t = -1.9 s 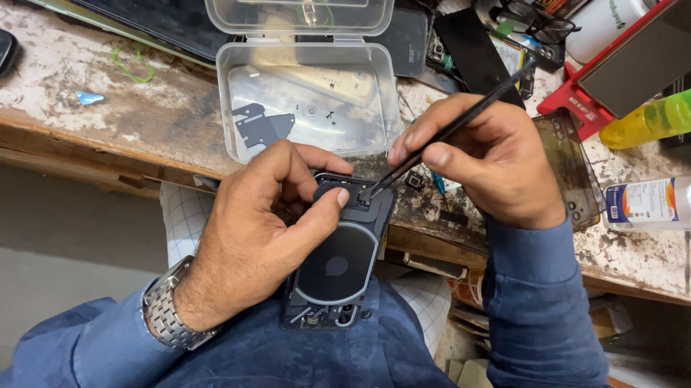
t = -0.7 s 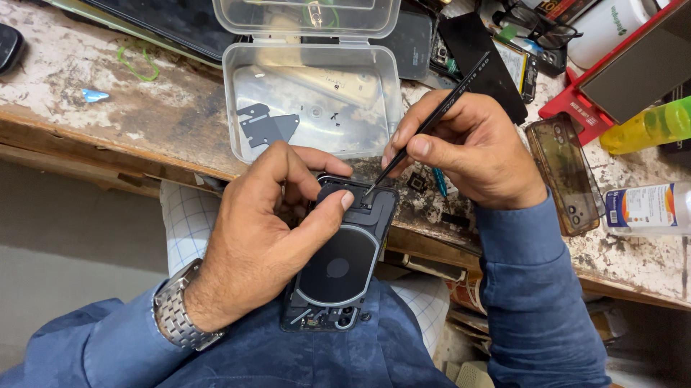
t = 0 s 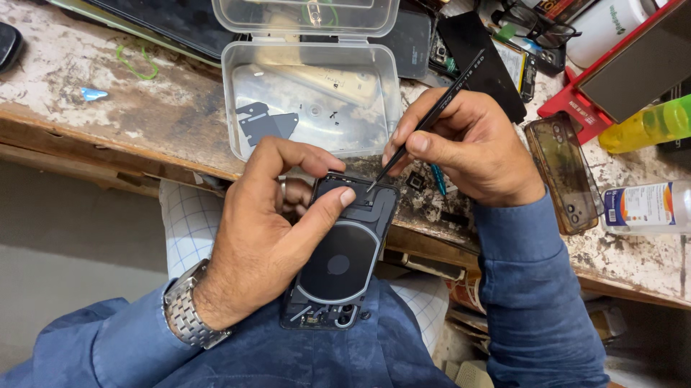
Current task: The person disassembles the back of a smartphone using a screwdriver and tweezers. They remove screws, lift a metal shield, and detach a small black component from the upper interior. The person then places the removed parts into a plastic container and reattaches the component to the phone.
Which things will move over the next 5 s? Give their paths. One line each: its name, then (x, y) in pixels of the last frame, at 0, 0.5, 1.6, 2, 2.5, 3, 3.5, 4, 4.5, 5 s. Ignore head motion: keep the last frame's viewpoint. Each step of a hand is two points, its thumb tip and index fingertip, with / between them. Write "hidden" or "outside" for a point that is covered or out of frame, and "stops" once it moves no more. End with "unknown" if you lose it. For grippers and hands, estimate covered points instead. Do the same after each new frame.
black tweezers: (428, 120) (439, 115) (408, 173) (401, 177) (392, 168) (397, 173) (396, 177) (398, 175) (393, 173) (391, 172)
left hand: (343, 198)/(320, 171) (345, 191)/(332, 182) (328, 194)/(330, 184) (324, 198)/(328, 181) (323, 196)/(322, 184) (321, 196)/(319, 184) (336, 203)/(331, 194) (333, 201)/(337, 189) (327, 203)/(325, 189) (320, 203)/(317, 193)
right hand: (414, 140)/(403, 135) (425, 133)/(413, 126) (369, 193)/(369, 181) (359, 193)/(359, 180) (356, 191)/(351, 177) (361, 196)/(358, 179) (358, 198)/(351, 185) (363, 193)/(351, 175) (357, 192)/(347, 173) (354, 193)/(344, 176)

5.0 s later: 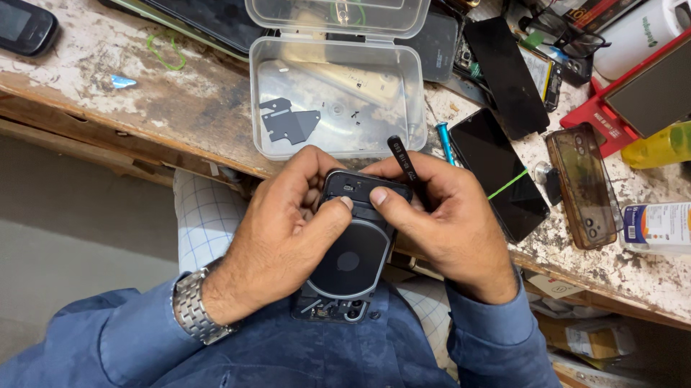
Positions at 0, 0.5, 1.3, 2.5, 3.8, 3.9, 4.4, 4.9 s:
smartphone with exposed back: (350, 249) (350, 251) (353, 246) (350, 241) (253, 183) (265, 186) (281, 155) (243, 131)
black tweezers: (413, 178) (416, 178) (424, 176) (438, 171) (521, 161) (517, 168) (526, 170) (607, 182)
left hand: (343, 204)/(340, 194) (347, 195)/(348, 193) (334, 186)/(351, 187) (346, 239)/(353, 190) (233, 131)/(244, 103) (247, 134)/(260, 111) (236, 105)/(270, 85) (225, 130)/(240, 122)
right hand: (376, 197)/(366, 179) (378, 197)/(368, 178) (392, 187)/(374, 171) (408, 179)/(388, 169) (518, 195)/(540, 150) (513, 194)/(527, 156) (522, 190)/(512, 177) (602, 200)/(601, 177)

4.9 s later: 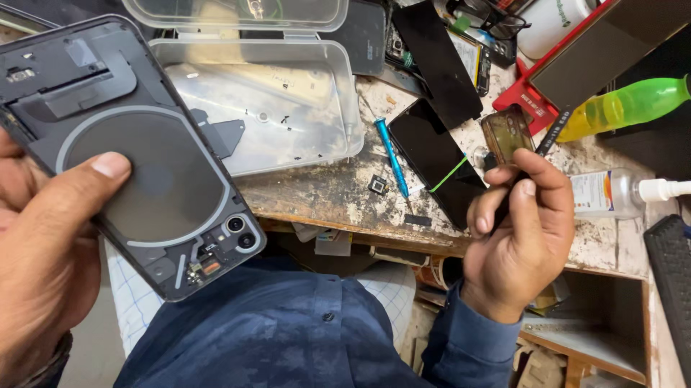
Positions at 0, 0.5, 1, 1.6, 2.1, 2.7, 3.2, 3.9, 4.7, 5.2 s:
smartphone with exposed back: (132, 162) (55, 198) (128, 194) (143, 224) (140, 242) (164, 251) (164, 260) (174, 257) (159, 258) (160, 257)
black tweezers: (531, 164) (548, 156) (432, 135) (398, 110) (401, 113) (365, 117) (316, 121) stops
black notched cover plate: (205, 137) (205, 137) (205, 137) (205, 137) (205, 137) (205, 137) (205, 137) (205, 137) (205, 137) (224, 171)
small grey triangular plate: (229, 135) (229, 135) (229, 135) (229, 135) (229, 135) (229, 135) (216, 155) (267, 114) (314, 125) hidden
left hand: (104, 166)/(128, 151) (112, 177)/(111, 153) (97, 197)/(85, 131) (114, 214)/(107, 140) (113, 227)/(117, 156) (148, 239)/(150, 176) (141, 244)/(148, 187) (155, 245)/(167, 186) (139, 246)/(145, 187) (143, 244)/(144, 180)
right hand: (528, 182)/(524, 160) (536, 171)/(537, 156) (428, 162)/(421, 138) (409, 150)/(403, 122) (417, 147)/(406, 122) (298, 157)/(307, 131) (243, 181)/(239, 136) (317, 124)/(318, 129) (333, 119)/(319, 105) (285, 176)/(275, 137)

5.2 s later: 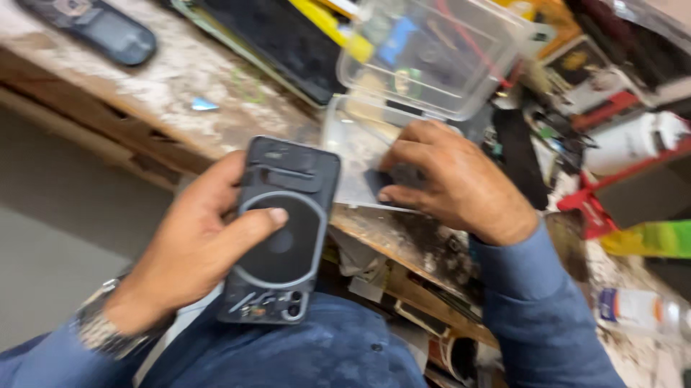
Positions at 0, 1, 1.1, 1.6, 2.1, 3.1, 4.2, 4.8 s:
smartphone with exposed back: (281, 231) (285, 233) (283, 235) (292, 235) (295, 238) (343, 244) (334, 245) (343, 256)
black notched cover plate: (377, 182) (386, 192) (383, 191) (410, 159) (418, 161) (434, 191) (365, 240) (367, 240)
left hand: (276, 216)/(288, 168) (281, 217)/(298, 171) (282, 217)/(297, 173) (289, 219)/(307, 177) (292, 222)/(309, 178) (337, 231)/(348, 186) (349, 252)/(353, 235) (351, 256)/(343, 253)
right hand: (382, 199)/(384, 167) (387, 199)/(399, 172) (382, 199)/(396, 180) (429, 159)/(436, 145) (437, 179)/(448, 175) (422, 215)/(440, 194) (366, 257)/(380, 244) (379, 258)/(397, 213)

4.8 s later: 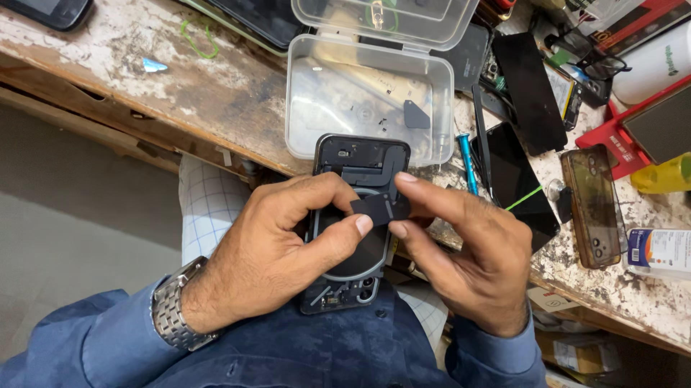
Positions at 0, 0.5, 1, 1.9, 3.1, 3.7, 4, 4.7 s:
smartphone with exposed back: (354, 226) (361, 232) (361, 239) (360, 237) (359, 240) (363, 244) (362, 239) (360, 237)
black notched cover plate: (379, 208) (446, 193) (366, 180) (371, 181) (371, 187) (386, 214) (391, 220) (393, 208)
left hand: (362, 226)/(355, 223) (371, 229)/(342, 100) (367, 230)/(356, 117) (359, 215)/(354, 114) (350, 205)/(359, 136) (368, 228)/(357, 123) (356, 222)/(353, 118) (356, 218)/(351, 115)
right hand: (394, 225)/(409, 176) (446, 216)/(485, 173) (372, 207)/(401, 160) (382, 210)/(409, 161) (375, 218)/(407, 173) (395, 212)/(427, 215) (391, 219)/(421, 242) (402, 214)/(442, 201)

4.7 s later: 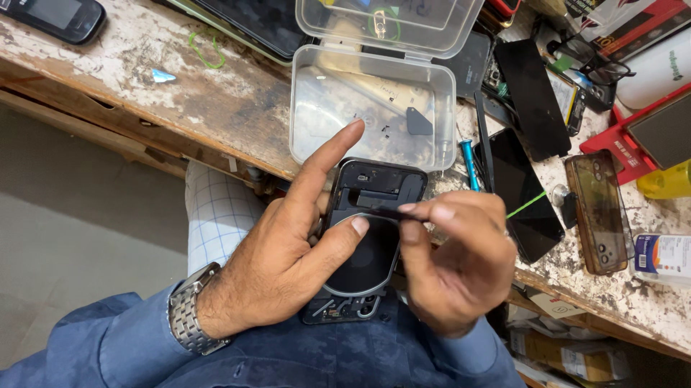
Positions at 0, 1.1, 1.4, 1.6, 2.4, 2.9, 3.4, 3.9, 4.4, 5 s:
black notched cover plate: (395, 213) (397, 184) (371, 189) (369, 189) (376, 187) (376, 189) (371, 189) (372, 191) (373, 195) (376, 201)
left hand: (358, 223)/(353, 121) (355, 234)/(364, 133) (354, 231)/(361, 134) (354, 226)/(361, 134) (347, 205)/(362, 141) (352, 203)/(363, 155) (351, 198)/(360, 151) (352, 198)/(360, 160) (357, 204)/(363, 163) (366, 229)/(370, 147)
right hand: (405, 219)/(445, 207) (431, 181)/(446, 166) (400, 191)/(412, 178) (396, 189)/(409, 177) (395, 202)/(421, 151) (394, 196)/(410, 163) (398, 197)/(406, 164) (387, 196)/(406, 166) (388, 200)/(406, 165) (383, 218)/(400, 187)

